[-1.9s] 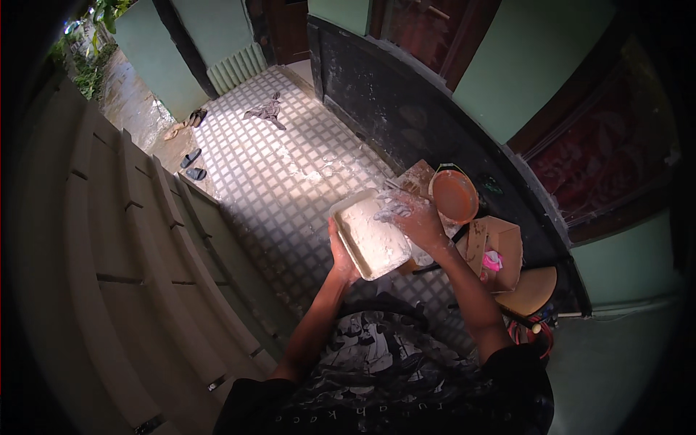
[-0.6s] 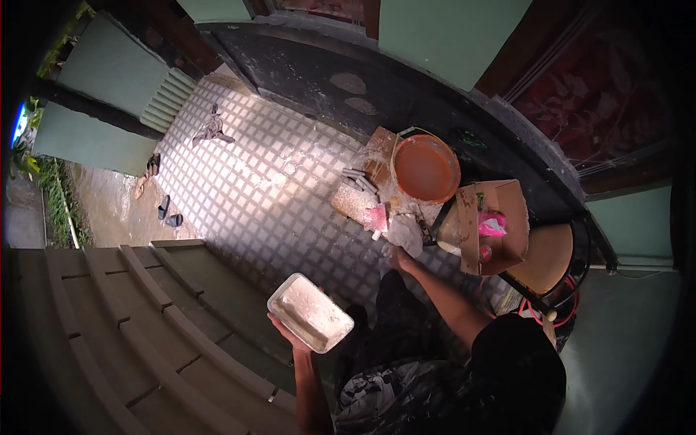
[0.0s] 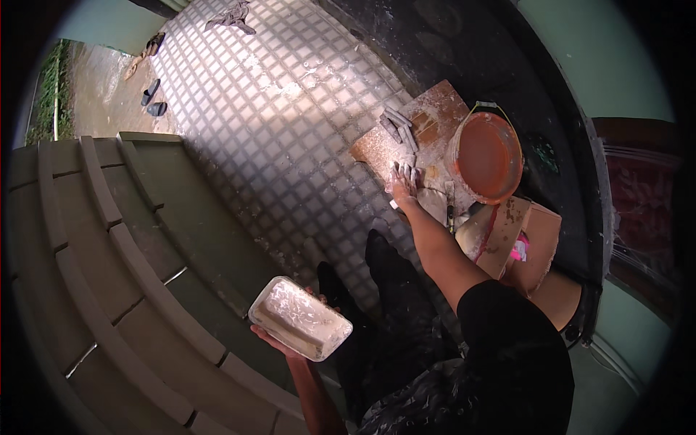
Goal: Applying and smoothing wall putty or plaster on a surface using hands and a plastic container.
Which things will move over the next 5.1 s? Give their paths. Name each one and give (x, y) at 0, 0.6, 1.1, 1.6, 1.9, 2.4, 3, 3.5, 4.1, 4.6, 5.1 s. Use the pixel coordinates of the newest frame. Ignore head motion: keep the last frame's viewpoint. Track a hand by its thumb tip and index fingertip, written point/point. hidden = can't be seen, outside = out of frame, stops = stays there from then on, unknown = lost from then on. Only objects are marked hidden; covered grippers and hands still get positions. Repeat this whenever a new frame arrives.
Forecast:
white rectangular plastic putty tub: (301, 319) (285, 326) (299, 313) (485, 367) (505, 371) (494, 398) (495, 404) (510, 380) (519, 364) (512, 372) (492, 373)
red plastic putty scraper: (400, 183) (391, 182) (432, 245) (506, 378) (515, 374) (504, 410) (490, 413) (518, 387) (528, 375) (537, 372) (508, 364)
left hand: (252, 326)/(286, 286) (235, 332)/(265, 296) (237, 294)/(291, 272) (496, 346)/(520, 340) (531, 348)/(533, 354) (531, 378)/(522, 385) (533, 382)/(521, 394) (542, 354)/(536, 362) (542, 338)/(545, 344) (526, 351)/(543, 345) (493, 357)/(526, 345)
right hand: (392, 180)/(394, 162) (393, 169)/(408, 166) (447, 277)/(453, 258) (501, 407)/(530, 403) (501, 392)/(533, 392) (492, 430)/(514, 432) (482, 427)/(510, 433) (506, 410)/(532, 408) (517, 396)/(546, 393) (526, 395)/(558, 389) (495, 393)/(538, 386)

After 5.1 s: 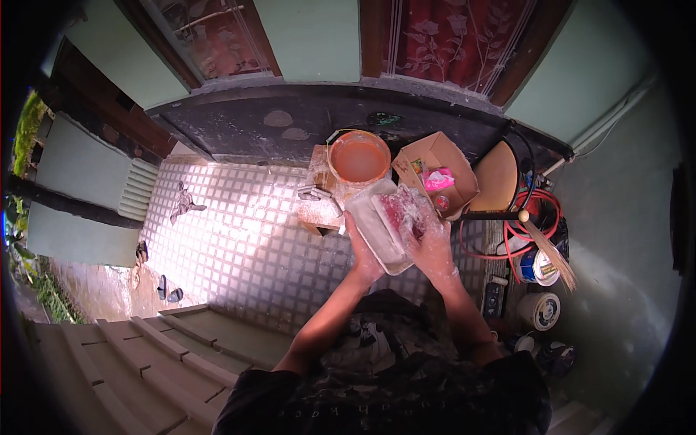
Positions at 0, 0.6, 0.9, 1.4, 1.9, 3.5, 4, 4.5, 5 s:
white rectangular plastic putty tub: (382, 226) (342, 242) (331, 248) (316, 256) (310, 254) (293, 270) (306, 276) (307, 274) (309, 280)
red plastic putty scraper: (395, 215) (362, 219) (339, 237) (323, 239) (309, 254) (307, 245) (313, 254) (315, 254) (320, 261)
left hand: (343, 213)/(384, 196) (296, 233)/(339, 209) (291, 242)/(331, 220) (271, 252)/(314, 225) (268, 254)/(306, 226) (251, 281)/(267, 253) (293, 301)/(278, 283) (272, 290)/(280, 270) (277, 301)/(282, 282)
right hand: (404, 234)/(414, 199) (375, 238)/(375, 205) (346, 256)/(344, 222) (336, 258)/(332, 222) (317, 272)/(315, 240) (379, 238)/(378, 236) (357, 204)/(358, 205) (361, 217)/(359, 217) (341, 240)/(345, 232)

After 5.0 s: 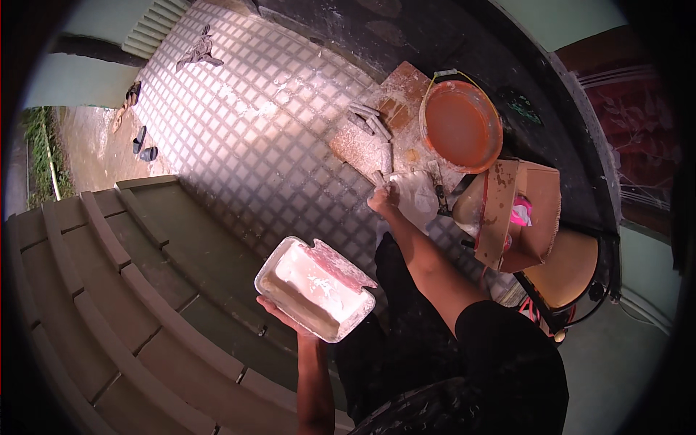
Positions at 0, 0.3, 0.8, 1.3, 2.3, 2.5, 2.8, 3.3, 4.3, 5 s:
white rectangular plastic putty tub: (314, 290) (313, 292) (316, 286) (313, 290) (283, 249) (281, 243) (285, 235) (286, 236) (291, 255) (313, 265)
red plastic putty scraper: (343, 268) (341, 269) (340, 263) (338, 267) (294, 245) (290, 242) (295, 236) (293, 235) (307, 244) (333, 257)
clear plastic bag of putty powder: (413, 196) (413, 196) (419, 194) (409, 201) (405, 197) (405, 197) (405, 197) (405, 197) (412, 197) (431, 207)
small putty-coated roll: (380, 179) (371, 156) (332, 175) (332, 175) (332, 175) (332, 174) (341, 183) (343, 196) (406, 129) (406, 129)
left hand: (257, 311)/(272, 269) (255, 306)/(274, 269) (260, 305)/(271, 268) (258, 300)/(279, 263) (252, 259)/(277, 230) (253, 250)/(277, 225) (256, 242)/(280, 218) (258, 239)/(284, 217) (252, 249)/(289, 226) (272, 255)/(310, 235)
right hand: (367, 199)/(376, 189) (368, 181)/(374, 168) (414, 218)/(417, 214) (413, 223)/(412, 221) (359, 203)/(359, 198) (348, 195)/(349, 189) (350, 205)/(350, 196) (342, 218)/(346, 204) (401, 214)/(414, 197) (443, 206)/(445, 200)

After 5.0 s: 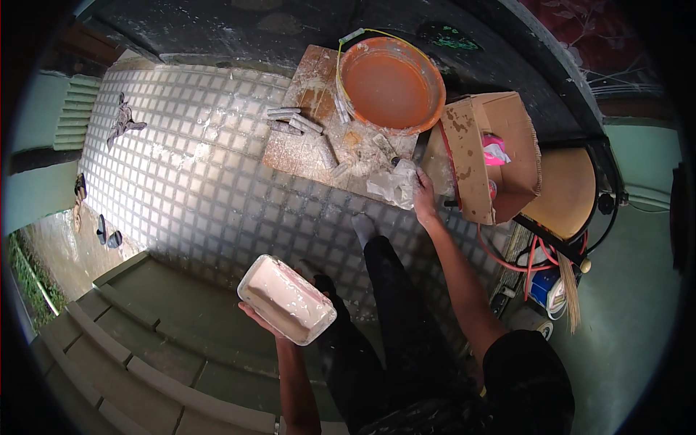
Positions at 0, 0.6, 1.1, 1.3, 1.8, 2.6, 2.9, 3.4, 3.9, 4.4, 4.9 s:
red plastic putty scraper: (303, 283) (316, 281) (315, 277) (315, 278) (320, 280) (316, 283) (310, 284) (316, 278) (316, 277) (298, 286) (313, 277)
clear plastic bag of putty powder: (396, 184) (394, 171) (394, 171) (390, 170) (392, 178) (385, 182) (372, 189) (374, 188) (377, 186) (352, 196) (374, 177)
left hand: (239, 306)/(271, 268) (247, 303)/(281, 265) (251, 301)/(285, 262) (251, 301)/(287, 262) (253, 300)/(287, 265) (251, 305)/(274, 270) (248, 302)/(286, 265) (249, 295)/(284, 261) (248, 293)/(288, 257) (244, 297)/(277, 265) (246, 292)/(283, 260)
right hand: (409, 178)/(408, 171) (402, 186)/(413, 169) (383, 178)/(377, 179) (379, 178)/(377, 174) (375, 179)/(387, 169) (364, 184)/(371, 174) (362, 188)/(367, 179) (363, 189)/(365, 193) (374, 169)/(368, 170) (366, 173)/(364, 177) (364, 159)/(357, 158)

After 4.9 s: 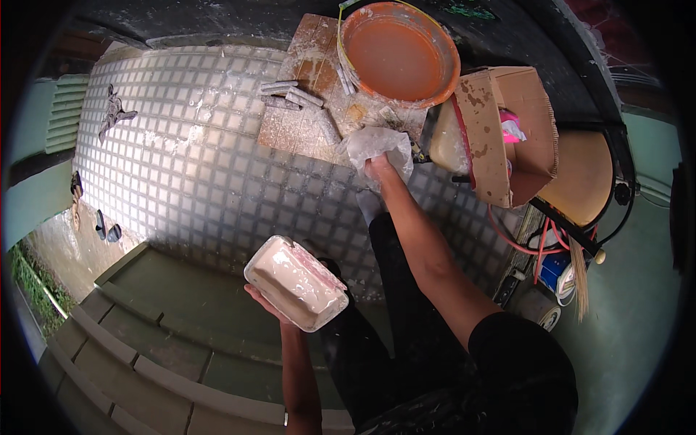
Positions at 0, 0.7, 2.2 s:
white rectangular plastic putty tub: (296, 284) (300, 288) (337, 366)
red plastic putty scraper: (319, 268) (330, 258) (400, 330)
clear plastic bag of putty powder: (380, 153) (382, 170) hidden
left hand: (247, 289)/(285, 251) (239, 293)/(276, 252) (221, 383)/(296, 321)
right hand: (369, 134)/(361, 133) (422, 198)/(407, 194) (390, 397)/(355, 369)

